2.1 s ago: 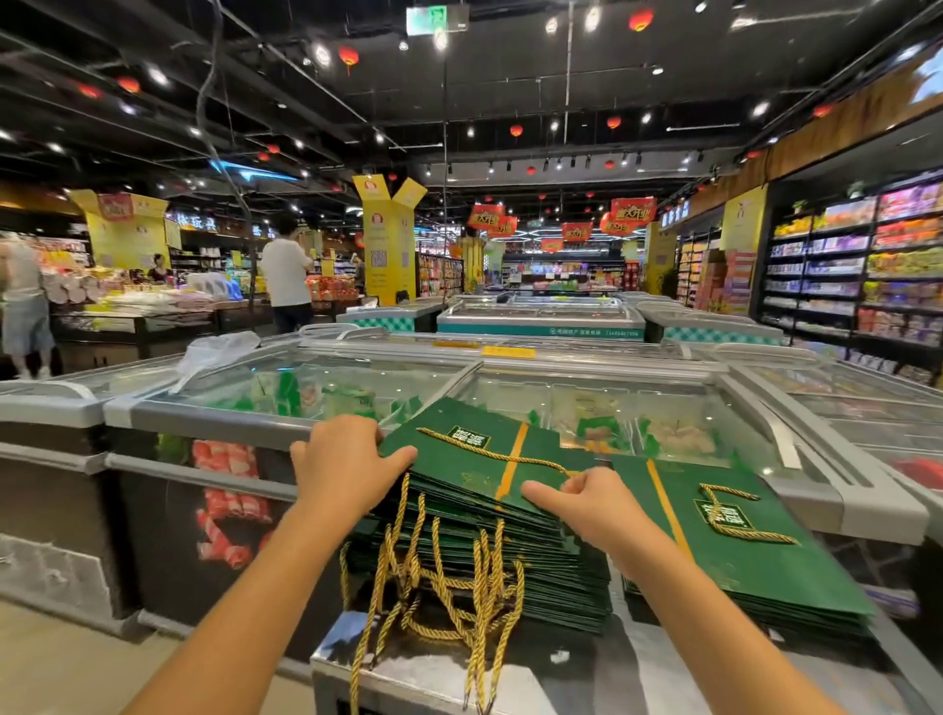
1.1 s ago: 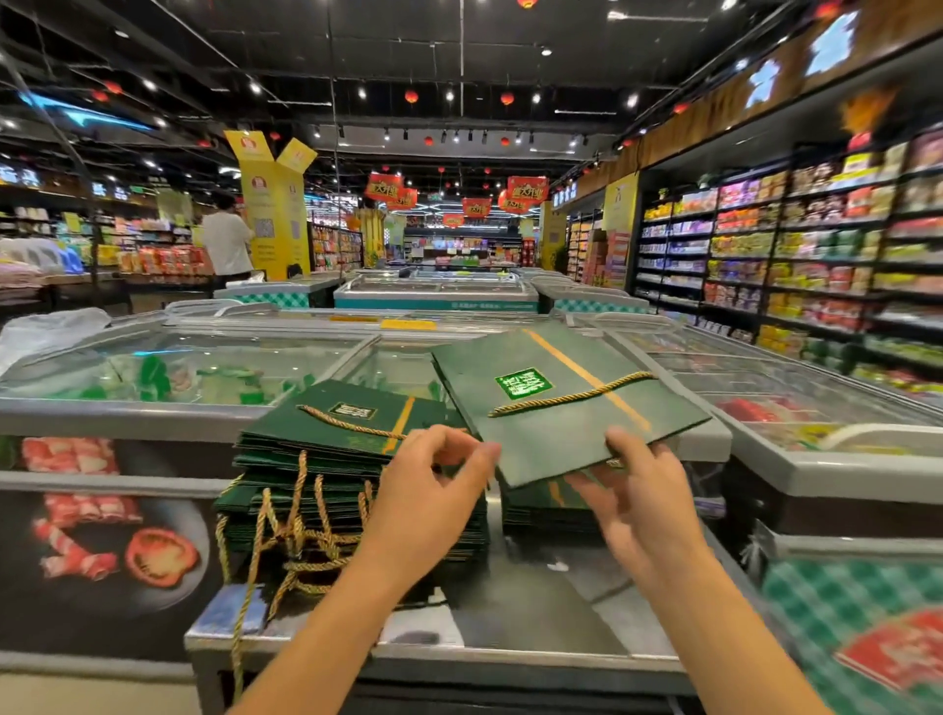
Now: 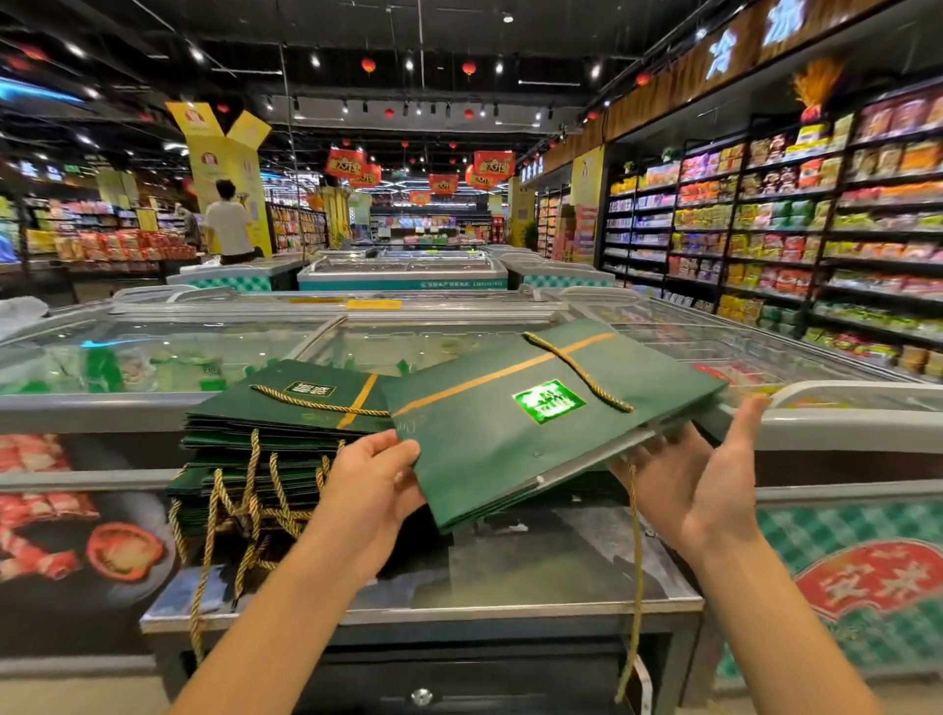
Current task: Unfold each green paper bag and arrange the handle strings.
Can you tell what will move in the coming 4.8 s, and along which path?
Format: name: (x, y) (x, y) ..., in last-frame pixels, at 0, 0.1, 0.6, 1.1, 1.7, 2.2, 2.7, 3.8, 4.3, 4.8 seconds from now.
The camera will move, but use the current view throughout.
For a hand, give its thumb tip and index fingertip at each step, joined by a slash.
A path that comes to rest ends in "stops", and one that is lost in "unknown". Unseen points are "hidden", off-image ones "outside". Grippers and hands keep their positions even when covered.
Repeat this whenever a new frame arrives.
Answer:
green paper bag with gold rope handles: (538, 413) (531, 417) (590, 501) (565, 516) (565, 514) (558, 513) (556, 522) (536, 530) stops
left hand: (425, 453)/(433, 440) (455, 473)/(455, 453) (490, 499)/(492, 474) (539, 546)/(542, 500) (512, 541)/(524, 533) (510, 541)/(522, 523) (508, 534)/(501, 551) (653, 573)/(593, 543) stops
right hand: (719, 389)/(638, 382) (642, 404)/(620, 391) (646, 479)/(625, 460) (514, 470)/(513, 446) (581, 476)/(578, 479) (538, 496)/(534, 482) (617, 494)/(612, 497) (624, 520)/(619, 502) (617, 530)/(609, 526) (609, 537)/(604, 530)

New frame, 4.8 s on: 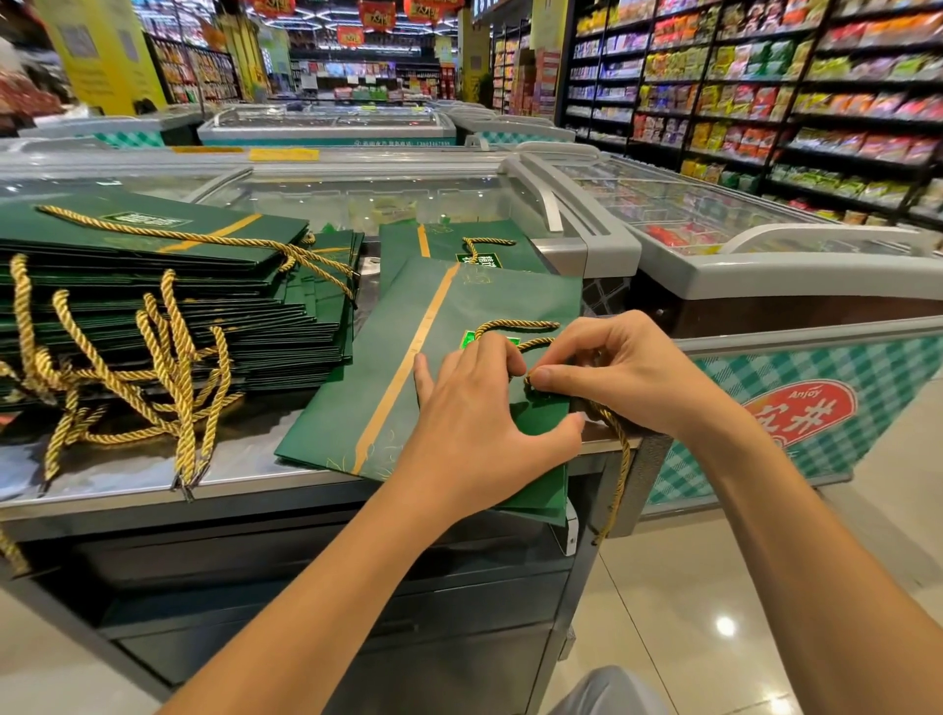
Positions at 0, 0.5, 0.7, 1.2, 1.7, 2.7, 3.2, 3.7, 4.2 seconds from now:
green paper bag with gold rope handles: (445, 377) (443, 373) (441, 371) (442, 368) (444, 370) (448, 384) (448, 383) (466, 383) (447, 374)
left hand: (579, 410)/(521, 378) (549, 378)/(541, 386) (537, 370)/(542, 378) (535, 367)/(538, 378) (526, 367)/(537, 372) (513, 385)/(508, 386) (462, 374)/(457, 370) (431, 348)/(430, 316) (488, 500)/(501, 407)
right hand: (538, 375)/(533, 371) (578, 333)/(556, 335) (563, 355)/(570, 372) (546, 387)/(548, 389) (578, 375)/(597, 382) (530, 382)/(528, 323) (529, 378)/(527, 325) (526, 379)/(526, 333) (552, 340)/(558, 300)

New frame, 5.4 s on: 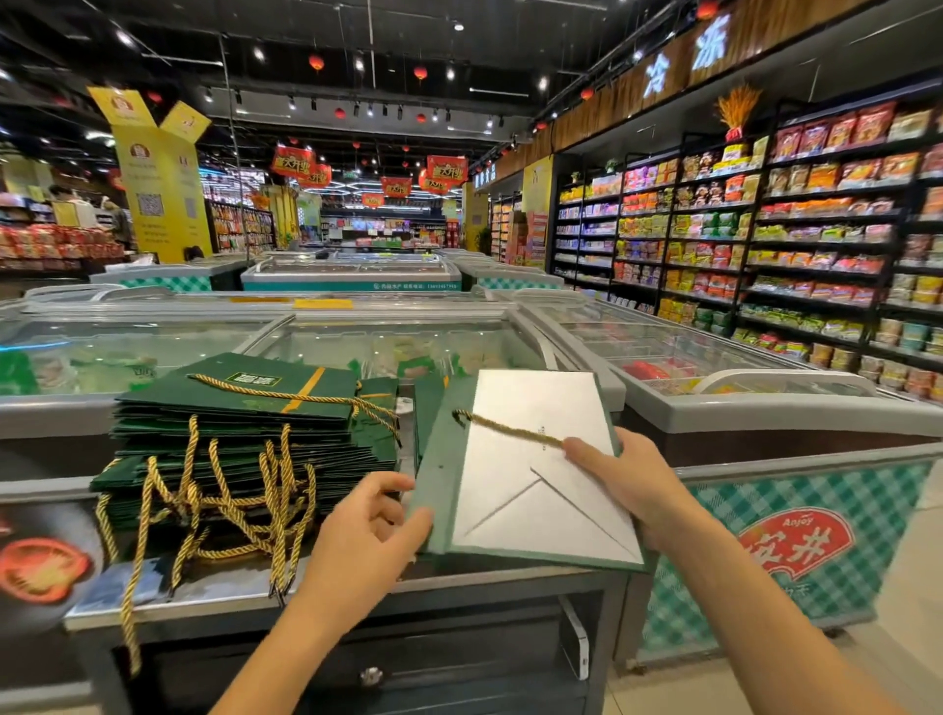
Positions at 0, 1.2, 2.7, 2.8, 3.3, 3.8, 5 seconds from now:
green paper bag with gold rope handles: (530, 466) (506, 497) stops
left hand: (429, 514)/(417, 477) (436, 526)/(425, 478) (430, 530)/(425, 499) (429, 531)/(427, 499) (417, 514)/(432, 486) (407, 515)/(441, 477) (441, 539)/(438, 477)
right hand: (564, 442)/(570, 442) (517, 487)/(520, 483) (449, 488)/(447, 499) (449, 490)/(447, 499) (450, 502)/(448, 495) (425, 496)/(445, 503) (444, 490)/(435, 490)

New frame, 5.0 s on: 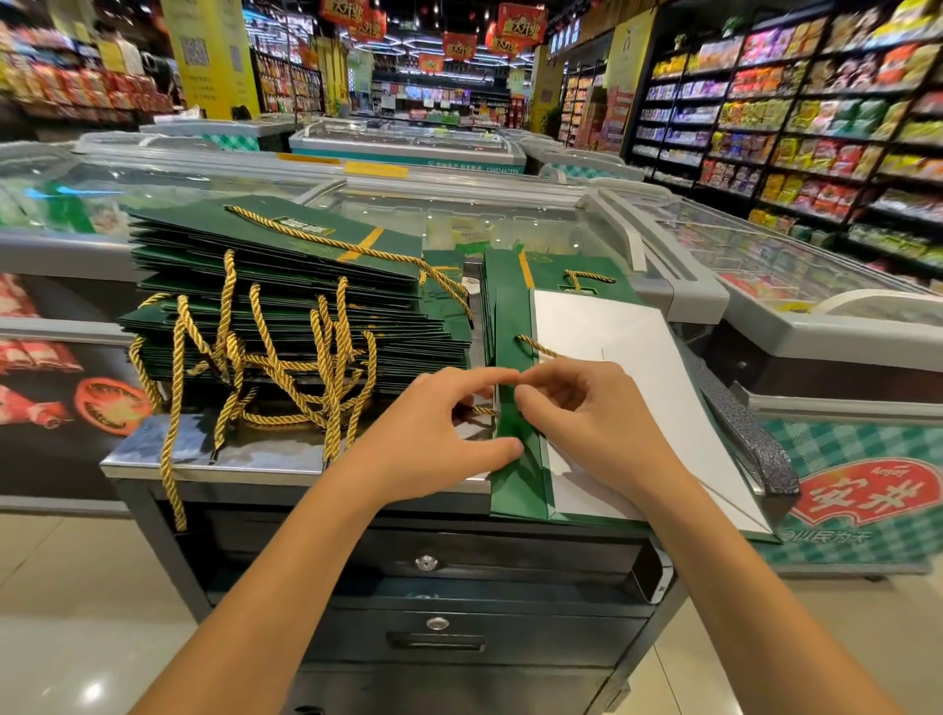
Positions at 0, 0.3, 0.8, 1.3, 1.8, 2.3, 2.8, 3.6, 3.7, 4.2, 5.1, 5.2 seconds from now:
green paper bag with gold rope handles: (607, 410) (600, 402) (612, 406) (614, 406) (614, 408) (613, 406) (618, 407) (624, 406) (625, 400) (660, 283) (633, 240) (620, 252)
left hand: (523, 441)/(522, 367) (532, 448)/(514, 371) (527, 446)/(509, 374) (531, 453)/(509, 384) (532, 453)/(509, 375) (528, 448)/(511, 366) (531, 436)/(508, 389) (518, 396)/(501, 367) (513, 387)/(525, 375) (516, 281)/(519, 266) (547, 240)/(530, 221) (538, 260)/(523, 236)
right hand: (528, 385)/(516, 382) (577, 394)/(565, 363) (590, 391)/(617, 402) (621, 409)/(631, 407) (619, 372)/(648, 364) (630, 348)/(652, 369) (639, 350)/(638, 363) (645, 377)/(644, 361) (658, 373)/(657, 352) (760, 291)/(746, 299) (696, 268)/(692, 262) (681, 276)/(676, 267)

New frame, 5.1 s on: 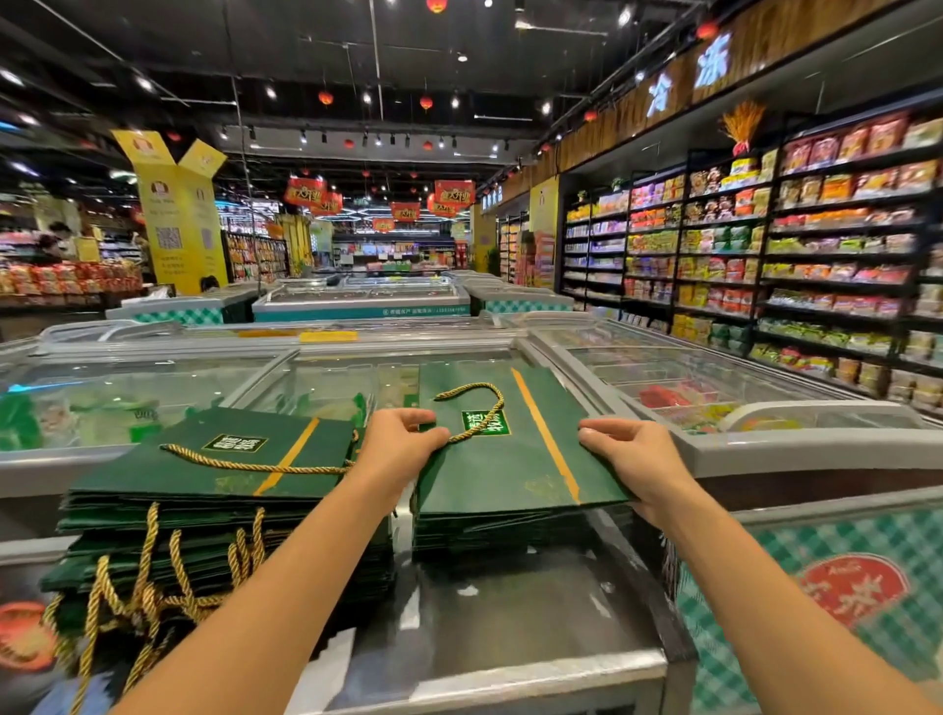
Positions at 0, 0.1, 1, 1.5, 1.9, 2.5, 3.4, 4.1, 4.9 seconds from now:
green paper bag with gold rope handles: (508, 439) (505, 444) (486, 464) (480, 455) (472, 465) stops
green paper bag with gold rope handles: (224, 454) (224, 454) (224, 454) (224, 454) (256, 460) (277, 432) (505, 547) (509, 550) (532, 620)
left hand: (449, 434)/(436, 415) (448, 446)/(436, 423) (489, 470)/(476, 443) (474, 454)/(462, 453) (231, 421)/(218, 411) (141, 458)/(142, 453) (412, 614)/(412, 597) (411, 634)/(418, 606) (447, 632)/(430, 591)
right hand: (578, 438)/(577, 431) (571, 442)/(568, 433) (497, 474)/(503, 448) (497, 450)/(501, 440) (341, 450)/(368, 481) (330, 456)/(359, 459) (592, 594)/(618, 592) (594, 551)/(597, 554) (503, 576)/(534, 558)

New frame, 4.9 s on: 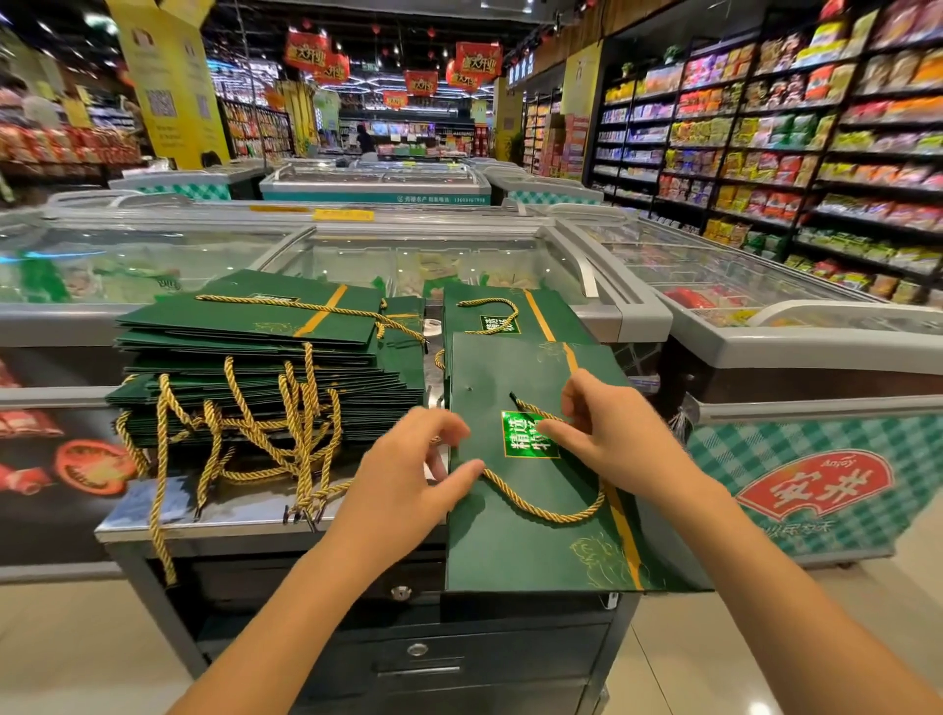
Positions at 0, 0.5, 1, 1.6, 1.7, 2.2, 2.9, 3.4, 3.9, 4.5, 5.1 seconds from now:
green paper bag with gold rope handles: (557, 464) (554, 474) (552, 490) (554, 506) (554, 503) (556, 496) (557, 497) (553, 499) (555, 492) (565, 489) (569, 489)
left hand: (484, 461)/(468, 428) (484, 439)/(466, 400) (469, 442)/(455, 418) (440, 435)/(460, 422) (438, 436)/(465, 417) (464, 427)/(484, 414) (477, 409)/(476, 404) (435, 399)/(430, 397) (460, 452)/(458, 403) (461, 460)/(457, 412) (459, 460)/(456, 412)
right hand: (535, 424)/(565, 411) (518, 411)/(523, 414) (485, 402)/(479, 400) (485, 406)/(475, 400) (486, 402)/(474, 397) (486, 394)/(484, 401) (480, 399)/(482, 412) (480, 401)/(483, 412) (477, 419)/(471, 419) (545, 421)/(557, 432) (579, 438)/(598, 457)

